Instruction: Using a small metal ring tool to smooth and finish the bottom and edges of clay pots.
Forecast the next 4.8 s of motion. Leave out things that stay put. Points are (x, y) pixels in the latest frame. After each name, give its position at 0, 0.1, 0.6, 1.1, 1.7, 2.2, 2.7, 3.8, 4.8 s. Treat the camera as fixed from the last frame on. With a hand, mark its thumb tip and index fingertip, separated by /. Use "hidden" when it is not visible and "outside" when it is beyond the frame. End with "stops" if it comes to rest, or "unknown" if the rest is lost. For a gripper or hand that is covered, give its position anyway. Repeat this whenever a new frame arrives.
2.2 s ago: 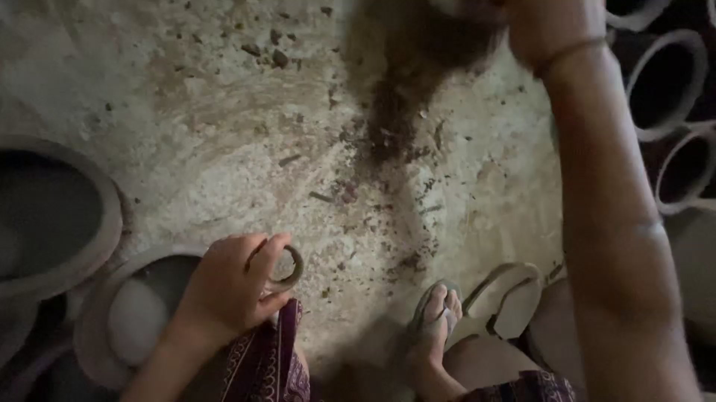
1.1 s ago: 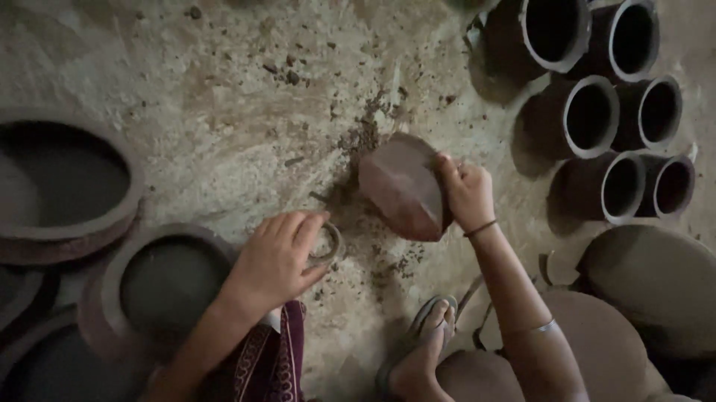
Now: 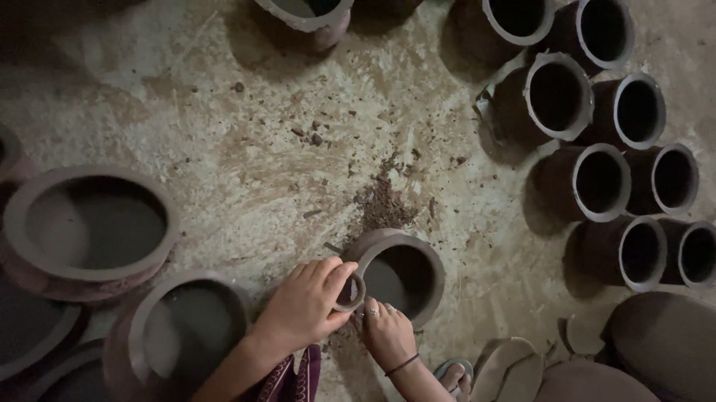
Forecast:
small angular clay pot: (394, 276) (396, 276) (394, 276) (394, 276) (393, 275) (395, 274) (400, 275) (410, 272) (412, 301)
small metal ring tool: (346, 290) (345, 290) (343, 290) (342, 286) (346, 288) (341, 285) (342, 280) (337, 241) (393, 254)
left hand: (350, 311)/(349, 262) (349, 312)/(349, 263) (346, 312)/(349, 262) (343, 309)/(348, 258) (346, 313)/(351, 260) (344, 306)/(339, 256) (351, 300)/(341, 253) (343, 254)/(342, 222) (400, 237)/(402, 251)
right hand: (360, 321)/(370, 305) (360, 319)/(370, 308) (401, 290)/(385, 291) (409, 270)/(443, 230) (408, 247)/(391, 229) (429, 248)/(428, 231) (430, 257)/(434, 235) (400, 327)/(413, 318) (466, 284)/(446, 297)

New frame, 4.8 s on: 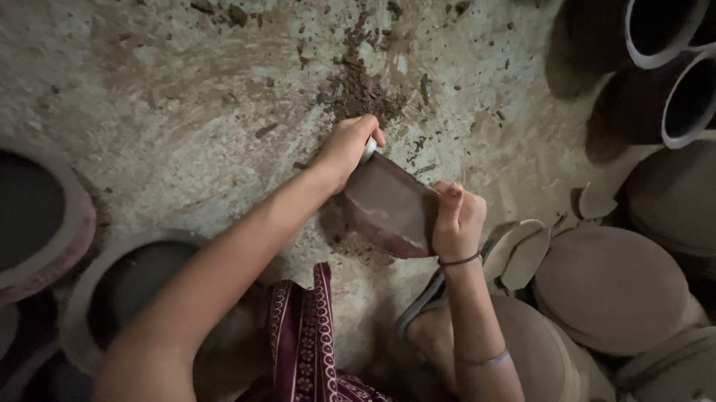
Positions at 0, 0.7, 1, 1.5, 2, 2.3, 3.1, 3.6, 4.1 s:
small angular clay pot: (392, 207) (381, 227) (381, 205) (374, 205) (359, 206) (368, 205) (375, 208) (370, 209) (382, 199)
small metal ring tool: (368, 148) (364, 146) (362, 145) hidden hidden hidden hidden hidden (351, 137)
left hand: (374, 124)/(380, 142) (421, 154)/(408, 158) (368, 117)/(370, 137) (367, 115)/(368, 138) (414, 163)/(397, 170) (393, 133)/(388, 151) (384, 134)/(377, 149) (389, 148)/(375, 173) (361, 103)/(366, 124)
right hand: (456, 185)/(435, 196) (424, 195)/(406, 177) (440, 188)/(434, 206) (435, 206)/(427, 204) (399, 214)/(406, 174) (423, 188)/(419, 208) (409, 204)/(432, 209) (416, 202)/(417, 183) (441, 189)/(444, 213)

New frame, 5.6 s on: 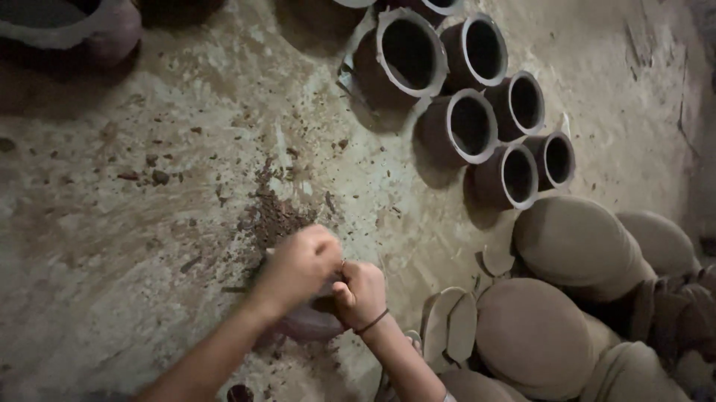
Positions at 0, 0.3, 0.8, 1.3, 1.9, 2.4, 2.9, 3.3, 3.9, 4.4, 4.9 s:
small angular clay pot: (304, 307) (305, 295) (303, 294) (305, 299) (293, 293) (295, 293) (281, 301) (287, 290) (300, 293) (279, 287) (289, 281)
small metal ring tool: hidden (255, 238) (269, 245) (266, 245) (261, 245) (269, 248) (255, 250) (243, 251) hidden hidden (233, 244)
left hand: (328, 235)/(317, 248) (266, 210)/(262, 231) (274, 221)/(273, 236) (310, 236)/(309, 248) (263, 217)/(264, 240) (270, 224)/(277, 240) (311, 242)/(305, 251) (247, 223)/(249, 241) (284, 226)/(283, 241) (311, 228)/(311, 241) (232, 214)/(235, 232)
right hand: (329, 285)/(339, 278) (354, 294)/(348, 286) (371, 294)/(356, 289) (332, 278)/(352, 281) (346, 268)/(342, 286) (340, 270)/(348, 280) (305, 273)/(314, 268) (347, 278)/(339, 291) (323, 258)/(343, 276) (332, 259)/(313, 247) (331, 258)/(334, 274)

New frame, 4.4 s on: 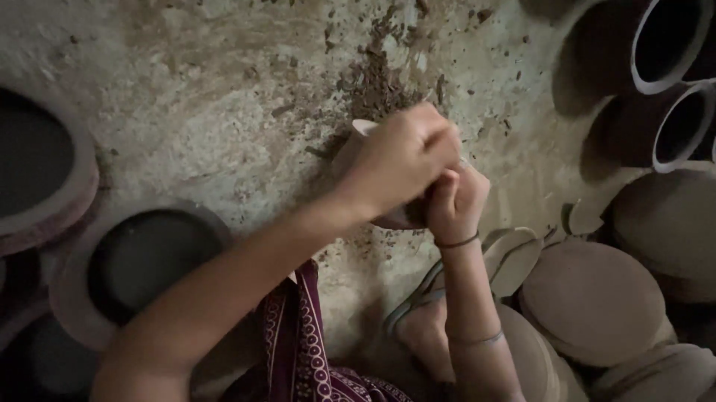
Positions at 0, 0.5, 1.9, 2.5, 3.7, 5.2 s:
small angular clay pot: (386, 184) (390, 182) (383, 180) (397, 186) (395, 160) (378, 163)
small metal ring tool: hidden (348, 120) (363, 120) hidden (375, 162) (364, 172)
left hand: (455, 131)/(442, 147) (358, 84)/(353, 107) (378, 87)/(372, 111) (438, 100)/(430, 123) (381, 185)/(360, 137) (373, 189)/(374, 141)
right hand: (463, 178)/(433, 155) (449, 175)/(438, 193) (464, 173)/(442, 200) (494, 173)/(427, 171) (462, 131)/(414, 145) (424, 150)/(381, 159)

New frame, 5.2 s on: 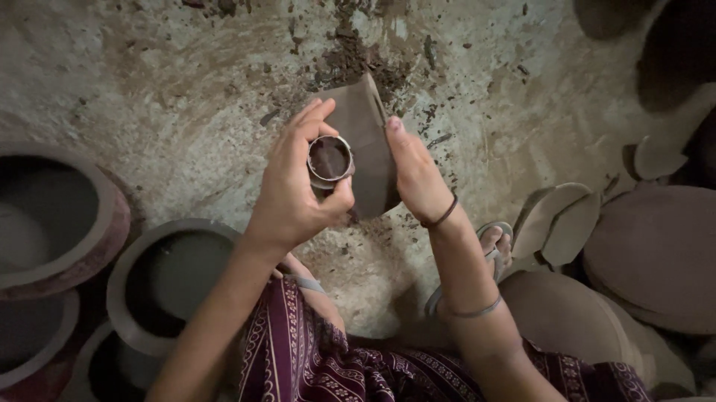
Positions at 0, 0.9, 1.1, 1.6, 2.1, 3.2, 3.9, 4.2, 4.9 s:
small angular clay pot: (356, 147) (366, 145) (374, 142) (377, 140) (377, 135) (378, 138) (370, 139) (373, 136) (323, 177)
small metal ring tool: (330, 161) (309, 127) (323, 132) (360, 143) (338, 153) (301, 147) (333, 158) (336, 211) (223, 95)
left hand: (345, 176)/(330, 128) (328, 143)/(310, 93) (338, 150)/(329, 104) (372, 172)/(377, 100) (343, 179)/(339, 119) (324, 166)/(291, 115) (363, 180)/(331, 132) (350, 235)/(326, 204) (211, 113)/(231, 72)
right hand: (397, 122)/(360, 142) (422, 119)/(395, 149) (437, 108)/(420, 148) (429, 114)/(407, 146) (424, 109)/(414, 138) (424, 101)/(404, 115) (409, 97)/(388, 113) (417, 96)/(396, 110) (393, 244)/(398, 236)

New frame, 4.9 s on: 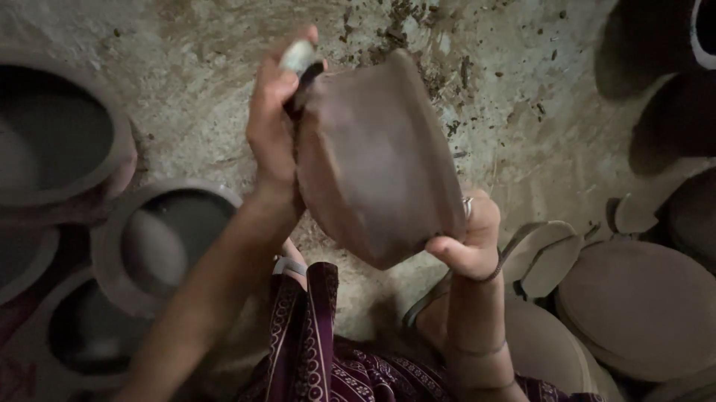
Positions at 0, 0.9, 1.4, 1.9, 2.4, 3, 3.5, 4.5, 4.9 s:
small angular clay pot: (378, 162) (406, 164) (410, 169) (421, 160) (417, 165) (415, 154) (399, 174) (379, 142) (368, 142)
small metal ring tool: (299, 63) (339, 116) (361, 145) (402, 223) (402, 129) (383, 232) (333, 96) (409, 209) (415, 201)
left hand: (286, 77)/(309, 42) (389, 245)/(413, 230) (374, 160)/(363, 114) (417, 232)/(411, 186) (418, 150)/(405, 101) (404, 256)/(388, 199) (322, 73)/(344, 71) (440, 238)/(430, 174) (435, 240)/(443, 176)
right hand: (435, 238)/(433, 233) (537, 161)/(427, 170) (492, 155)/(417, 156) (490, 147)/(452, 138) (488, 141)/(444, 123) (498, 141)/(457, 123) (471, 194)/(426, 173) (515, 190)/(416, 198) (494, 184)/(414, 190)

